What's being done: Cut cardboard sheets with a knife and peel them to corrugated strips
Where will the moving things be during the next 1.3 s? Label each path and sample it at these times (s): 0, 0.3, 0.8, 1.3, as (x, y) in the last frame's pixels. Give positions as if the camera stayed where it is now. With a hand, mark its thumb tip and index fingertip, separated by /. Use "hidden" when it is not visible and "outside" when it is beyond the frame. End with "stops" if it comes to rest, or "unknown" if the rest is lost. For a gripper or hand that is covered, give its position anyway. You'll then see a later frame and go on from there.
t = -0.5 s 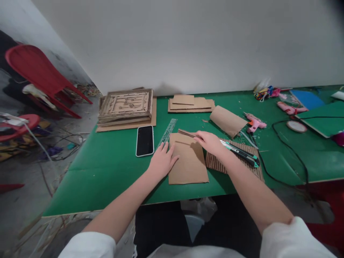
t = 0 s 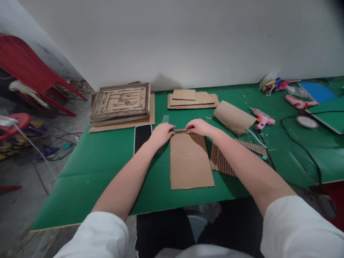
right hand: (188, 132)/(186, 131) (198, 129)/(195, 129) stops

